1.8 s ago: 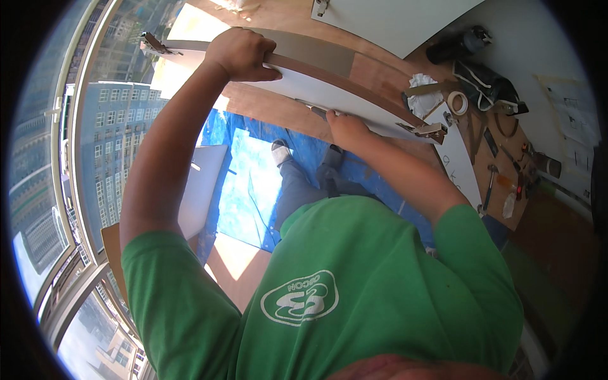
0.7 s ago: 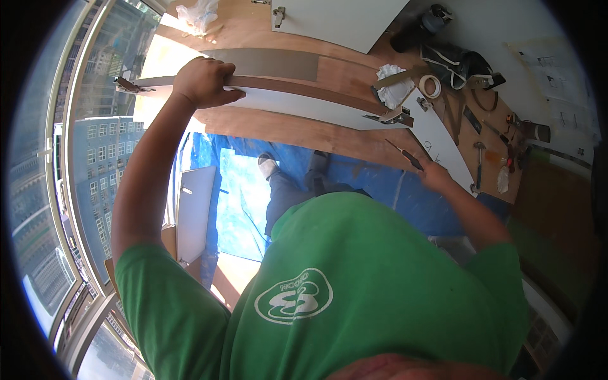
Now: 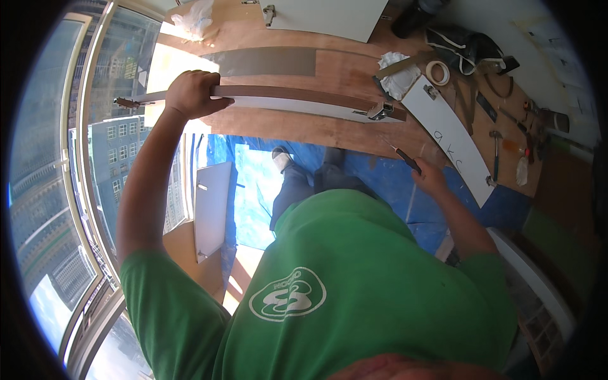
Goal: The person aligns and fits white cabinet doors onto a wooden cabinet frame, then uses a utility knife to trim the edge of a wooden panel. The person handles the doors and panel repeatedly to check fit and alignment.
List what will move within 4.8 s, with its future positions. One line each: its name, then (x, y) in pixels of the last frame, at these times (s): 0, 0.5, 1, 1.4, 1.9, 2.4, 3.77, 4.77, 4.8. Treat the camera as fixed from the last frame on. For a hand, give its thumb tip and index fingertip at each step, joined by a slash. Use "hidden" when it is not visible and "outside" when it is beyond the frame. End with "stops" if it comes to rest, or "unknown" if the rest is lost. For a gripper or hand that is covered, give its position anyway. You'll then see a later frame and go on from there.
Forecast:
white and wood-grain cabinet door with hinges: (269, 99) (271, 100) (271, 99) (271, 98) (272, 98) (270, 97) (264, 103) (312, 42) (316, 28)
black and orange utility knife: (412, 163) (354, 129) (401, 139) (381, 136) (392, 134) (399, 140) (406, 138) (459, 190) (459, 190)
left hand: (226, 99)/(210, 93) (226, 99)/(209, 91) (228, 99)/(212, 89) (228, 97)/(210, 90) (227, 98)/(210, 90) (229, 97)/(211, 90) (226, 108)/(211, 100) (199, 109)/(188, 90) (196, 104)/(183, 84)
right hand: (414, 172)/(416, 166) (367, 138)/(370, 132) (415, 145)/(415, 140) (391, 145)/(396, 141) (402, 141)/(407, 138) (407, 144)/(412, 142) (401, 148)/(411, 134) (355, 137)/(350, 125) (353, 129)/(347, 113)

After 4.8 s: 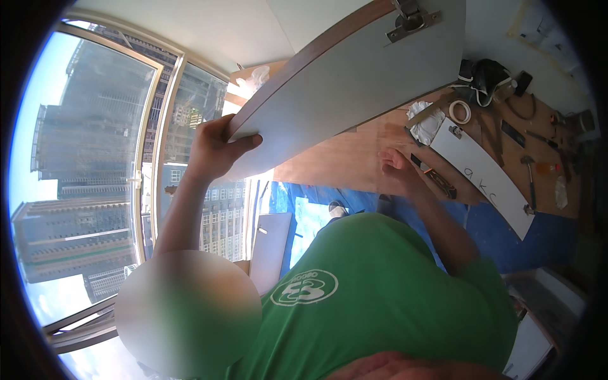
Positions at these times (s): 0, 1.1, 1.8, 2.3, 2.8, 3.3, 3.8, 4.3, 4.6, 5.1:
white and wood-grain cabinet door with hinges: (333, 90) (307, 85) (300, 81) (301, 69) (316, 60) (313, 66) (320, 104) (304, 86) (300, 91) (302, 85)
left hand: (260, 141)/(252, 128) (282, 142)/(277, 131) (310, 206)/(316, 200) outside/(428, 371) outside/(509, 340) (422, 371)/(494, 340) (387, 25)/outside outside outside outside
right hand: (383, 168)/(381, 158) (383, 120)/(384, 100) (380, 118)/(381, 101) (377, 118)/(378, 99) (385, 109)/(385, 90) (388, 107)/(388, 86) (383, 114)/(384, 97) (401, 94)/(406, 91) (407, 90)/(404, 88) (400, 133)/(398, 130)

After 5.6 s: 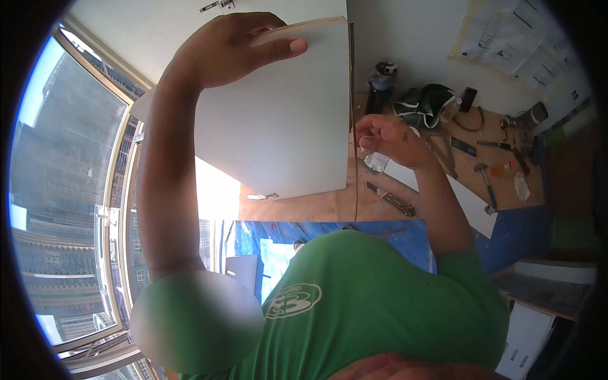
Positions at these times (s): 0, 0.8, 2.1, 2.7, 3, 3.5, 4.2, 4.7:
white and wood-grain cabinet door with hinges: (271, 123) (270, 125) (265, 131) stops
thin brown laminate offcut strip: (354, 123) (356, 73) (358, 93) (358, 103) (357, 102) (380, 105) (374, 67) (370, 51)
left hand: (304, 51)/(273, 34) (300, 58)/(271, 36) (307, 64)/(283, 41) (306, 67)/(281, 40) (307, 67)/(280, 44) (306, 68)/(277, 43) (302, 72)/(274, 44) (305, 75)/(279, 46)
right hand: (359, 140)/(356, 135) (354, 56)/(360, 63) (357, 93)/(361, 92) (357, 95)/(355, 93) (349, 89)/(352, 91) (375, 95)/(377, 100) (346, 52)/(341, 41) (348, 36)/(340, 37)

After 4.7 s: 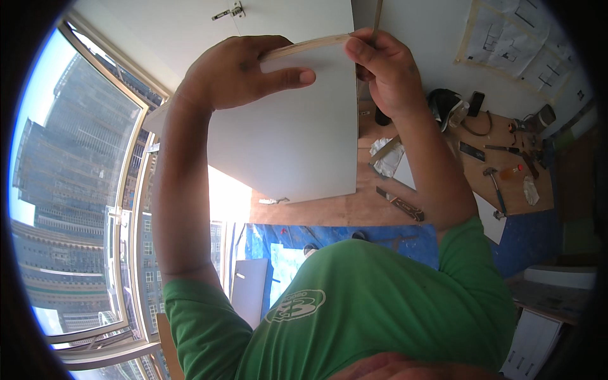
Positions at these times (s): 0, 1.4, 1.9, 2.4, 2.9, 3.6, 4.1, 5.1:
white and wood-grain cabinet door with hinges: (277, 135) (292, 124) (291, 117) (297, 117) (296, 122) (289, 118) (274, 122) (287, 120)
thin brown laminate offcut strip: (371, 57) (458, 139) (509, 177) (505, 167) (428, 212) hidden hidden hidden
left hand: (310, 82)/(286, 54) (287, 58)/(269, 39) (280, 44)/(263, 29) (277, 45)/(263, 31) (269, 41)/(262, 30) (265, 36)/(254, 27) (244, 34)/(235, 20) (282, 43)/(266, 31)
right hand: (349, 44)/(342, 45) (471, 107)/(470, 102) (534, 150)/(521, 140) (510, 150)/(498, 153) (427, 226)/(432, 236) (428, 268)/(425, 273) (436, 267)/(432, 269) (396, 255)/(398, 249)

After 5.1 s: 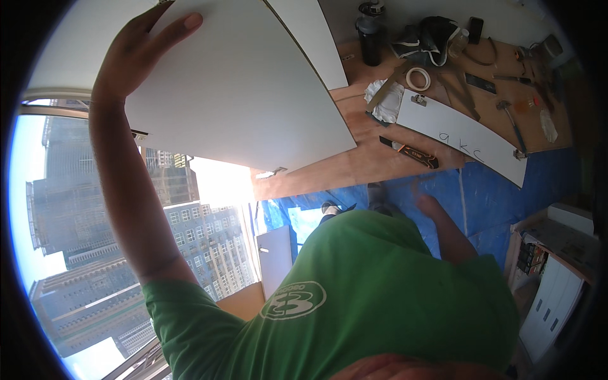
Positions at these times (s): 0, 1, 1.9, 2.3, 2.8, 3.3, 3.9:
white and wood-grain cabinet door with hinges: (237, 100) (233, 106) (223, 136) (253, 101) (310, 112) (308, 177) (311, 175)
left hand: (191, 20)/(182, 12) (209, 50)/(194, 25) (129, 204)/(108, 211) (256, 163)/(245, 146) (254, 163)/(247, 146) (257, 190)/(252, 178) (266, 186)/(266, 180)
right hand: (414, 204)/(416, 197) (403, 189)/(407, 192) (284, 46)/(283, 22) (336, 20)/outside outside (415, 167)/(412, 166) (418, 166)/(423, 152)

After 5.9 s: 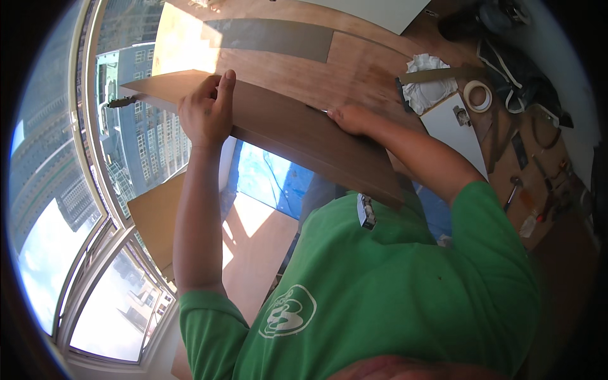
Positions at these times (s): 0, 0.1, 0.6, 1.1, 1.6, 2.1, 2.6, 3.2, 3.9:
black and orange utility knife: (328, 112) (327, 109) (347, 119) (389, 141) (407, 138) (306, 100) (290, 95) (340, 114) (396, 145)
right hand: (328, 113)/(337, 119) (327, 112)/(337, 118) (349, 120)/(359, 126) (390, 143)/(398, 149) (403, 140)/(408, 146) (308, 100)/(313, 105) (293, 96)/(300, 100) (342, 117)/(353, 122) (398, 149)/(407, 153)

